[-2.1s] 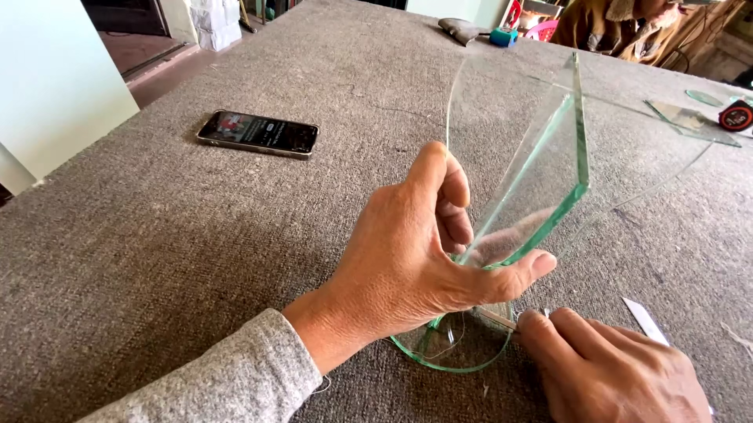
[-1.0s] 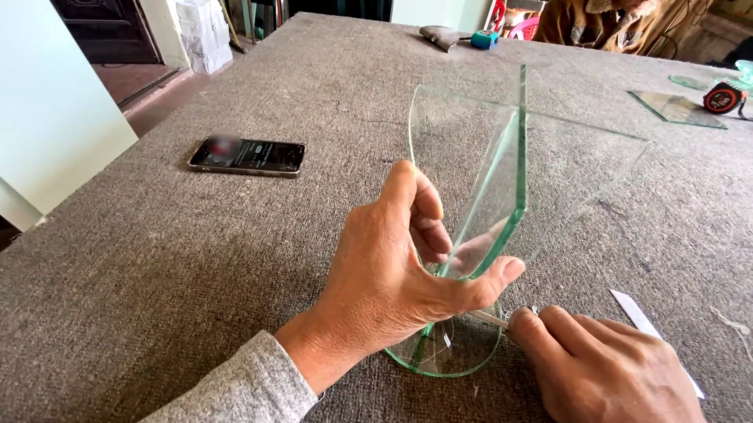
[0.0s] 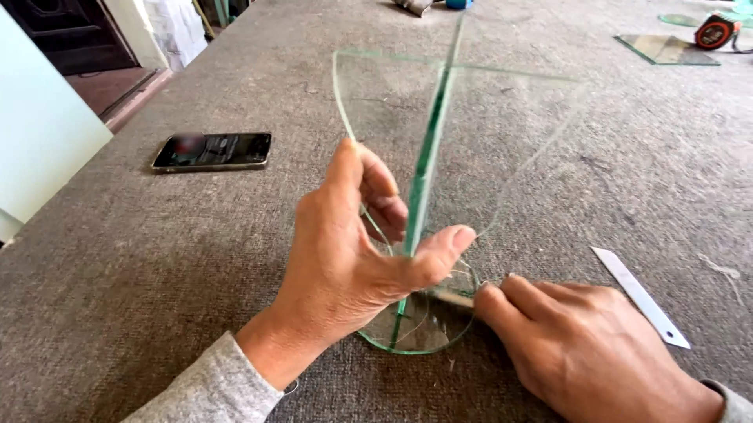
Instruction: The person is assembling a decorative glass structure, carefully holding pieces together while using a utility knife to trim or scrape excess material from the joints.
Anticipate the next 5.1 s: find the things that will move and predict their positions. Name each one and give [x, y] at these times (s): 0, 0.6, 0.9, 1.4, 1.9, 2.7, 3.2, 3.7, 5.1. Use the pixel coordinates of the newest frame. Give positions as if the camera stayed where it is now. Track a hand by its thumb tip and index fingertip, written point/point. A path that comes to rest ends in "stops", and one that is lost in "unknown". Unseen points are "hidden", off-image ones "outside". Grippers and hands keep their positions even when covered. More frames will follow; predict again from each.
cross-shaped glass stand with round base: [424, 188] [413, 203] [412, 194] [422, 186] [422, 186] [422, 186] [422, 186] [429, 189] [465, 180]
metal utility knife: [473, 304] [500, 307] [509, 330] [565, 247] [514, 265] [515, 288] [518, 311] hidden [531, 341]
left hand: [466, 239]/[395, 210] [442, 302]/[392, 167] [458, 275]/[381, 202] [552, 363]/[488, 345] [513, 255]/[515, 227] [532, 295]/[524, 290] [532, 325]/[516, 308] [441, 163]/[385, 57] [437, 187]/[430, 164]
right hand: [496, 326]/[503, 328] [516, 329]/[494, 315] [517, 348]/[528, 343] [549, 268]/[580, 261] [506, 289]/[535, 291] [534, 301]/[563, 318] [528, 339]/[511, 295] unknown

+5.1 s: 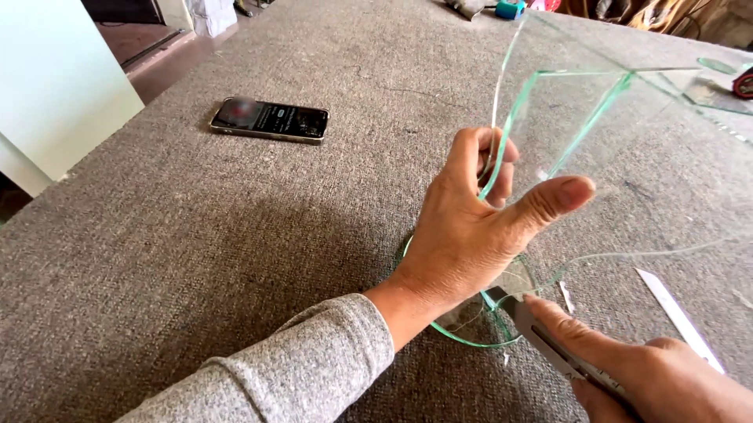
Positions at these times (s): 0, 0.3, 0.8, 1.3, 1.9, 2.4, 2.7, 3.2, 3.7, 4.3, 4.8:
cross-shaped glass stand with round base: [544, 188] [537, 183] [482, 187] [484, 183] stops
metal utility knife: [559, 352] [567, 373] [530, 310] [510, 314] [498, 307] [503, 318] [497, 370] [501, 307] [498, 311] [502, 285] [519, 289]
left hand: [568, 188]/[516, 167] [567, 181]/[513, 177] [560, 173]/[545, 162] [582, 178]/[534, 174] [591, 180]/[540, 176] [596, 189]/[531, 179] [593, 191]/[533, 175] [595, 186]/[537, 180] [598, 185]/[536, 179] [588, 189]/[539, 178] [589, 189]/[536, 180]
right hand: [585, 386]/[531, 297] [596, 396]/[538, 317] [544, 338]/[531, 299] [505, 330]/[530, 333] [492, 320]/[520, 339] [496, 336]/[528, 355] [498, 389]/[542, 399] [500, 324]/[529, 332] [502, 326]/[526, 327] [535, 305]/[538, 304] [545, 308]/[546, 301]

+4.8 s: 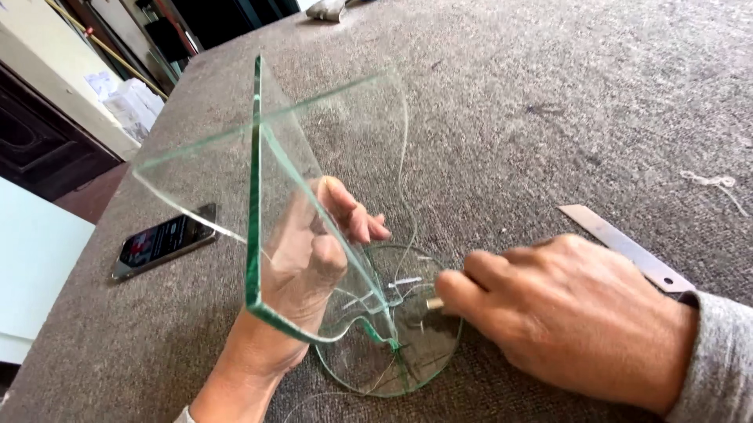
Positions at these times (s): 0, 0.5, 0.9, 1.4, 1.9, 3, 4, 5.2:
cross-shaped glass stand with round base: [329, 233] [332, 232] [334, 229] [332, 231] [339, 238] [327, 237] [345, 221] [353, 233]
metal utility knife: [438, 303] [439, 310] [431, 303] [428, 306] [442, 310] [448, 350] [548, 314] [462, 274]
left hand: [329, 250]/[355, 216] [329, 252]/[357, 213] [337, 252]/[358, 214] [332, 252]/[356, 214] [335, 253]/[362, 216] [323, 255]/[356, 226] [364, 237]/[325, 233] [367, 270]/[300, 243]
right hand: [472, 311]/[468, 304] [475, 306]/[465, 302] [464, 303]/[462, 301] [469, 305]/[468, 307] [465, 318]/[471, 311] [467, 359]/[481, 349] [546, 325]/[595, 313] [511, 300]/[509, 285]

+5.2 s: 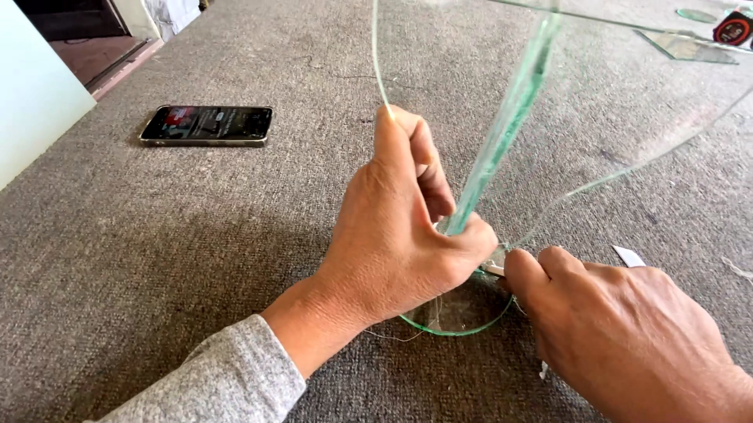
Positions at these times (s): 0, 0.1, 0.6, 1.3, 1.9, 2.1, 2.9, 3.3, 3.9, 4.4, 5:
cross-shaped glass stand with round base: [482, 182] [484, 178] [482, 173] [490, 174] [499, 172] [504, 175] [501, 207] [532, 199] [544, 202] [546, 197] [545, 189]
metal utility knife: [499, 270] [508, 274] [532, 288] [504, 271] [548, 291] [520, 293] [507, 322] [508, 322] [531, 325] [553, 321] [544, 310]
left hand: [471, 223]/[427, 170] [472, 224]/[426, 172] [476, 225]/[431, 171] [474, 225]/[432, 168] [526, 229]/[436, 172] [537, 239]/[439, 181] [464, 275]/[438, 263] [470, 272]/[436, 268] [452, 258]/[448, 273] [469, 254]/[469, 266] [466, 247]/[487, 233]
right hand: [538, 309]/[543, 295] [552, 310]/[549, 294] [543, 312]/[568, 304] [537, 305]/[539, 289] [583, 335]/[578, 314] [560, 341]/[556, 318] [498, 343]/[522, 359] [503, 346]/[535, 361] [523, 350]/[556, 363] [578, 386]/[555, 334] [540, 334]/[571, 343]

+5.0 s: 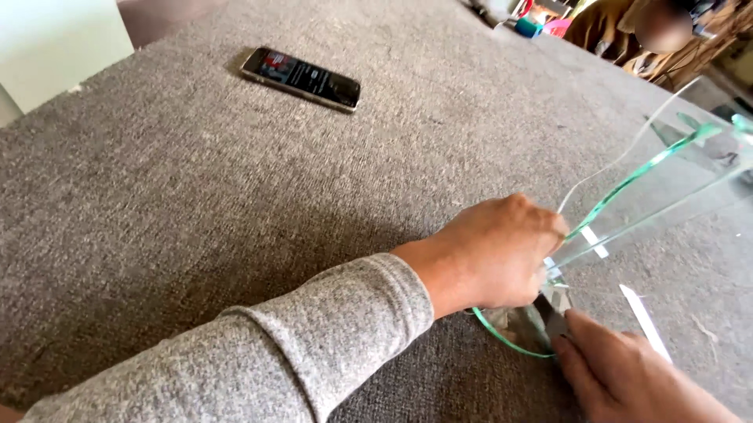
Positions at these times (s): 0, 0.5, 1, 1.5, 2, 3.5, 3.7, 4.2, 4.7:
cross-shaped glass stand with round base: [612, 229] [607, 227] [572, 220] [572, 216] [567, 214] [566, 214] [555, 213] [553, 215] [566, 214]
metal utility knife: [558, 329] [574, 348] [547, 311] [538, 303] [536, 311] [534, 315] [527, 313] [544, 336] [530, 316]
left hand: [529, 259]/[545, 252] [535, 272]/[549, 254] [525, 261]/[520, 262] [522, 260]/[516, 263] [526, 261]/[514, 263] [536, 266]/[521, 272] [534, 264]/[525, 270] [541, 265]/[527, 269] [535, 265]/[519, 270]
right hand: [551, 348]/[574, 361] [575, 370]/[567, 357] [565, 355]/[575, 345] [557, 341]/[566, 333] [567, 351]/[563, 337] [529, 328]/[558, 347] [523, 322]/[552, 342] [535, 345]/[568, 362] [525, 328]/[554, 347]

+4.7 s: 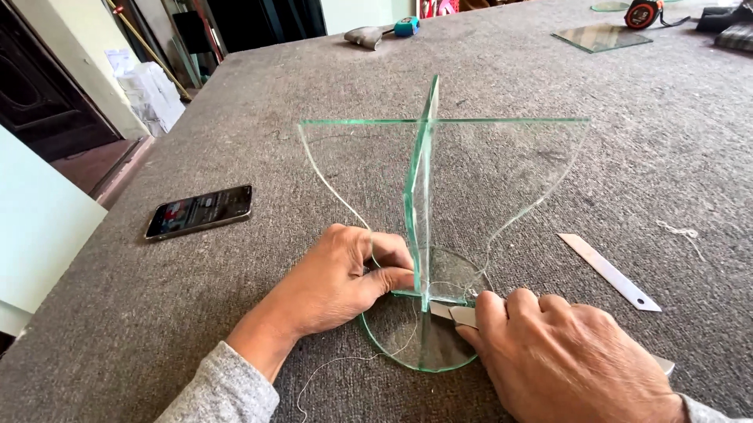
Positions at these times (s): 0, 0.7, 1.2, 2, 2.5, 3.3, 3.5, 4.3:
cross-shaped glass stand with round base: [424, 217] [422, 217] [441, 221] [439, 216] [442, 217] [443, 218] [462, 216] [469, 224]
metal utility knife: [468, 316] [516, 316] [492, 298] [503, 299] [492, 291] [531, 292] [546, 304] [514, 304]
left hand: [421, 279]/[408, 292] [423, 281]/[414, 292] [422, 280]/[413, 291] [420, 279]/[410, 288] [420, 277]/[414, 285] [424, 283]/[419, 290] [436, 281]/[432, 302] [438, 276]/[404, 301]
right hand: [467, 331]/[505, 336] [516, 344]/[551, 334] [501, 328]/[526, 313] [530, 328]/[549, 318] [507, 320]/[531, 309] [552, 325]/[576, 326] [551, 335]/[577, 342] [522, 332]/[549, 341]

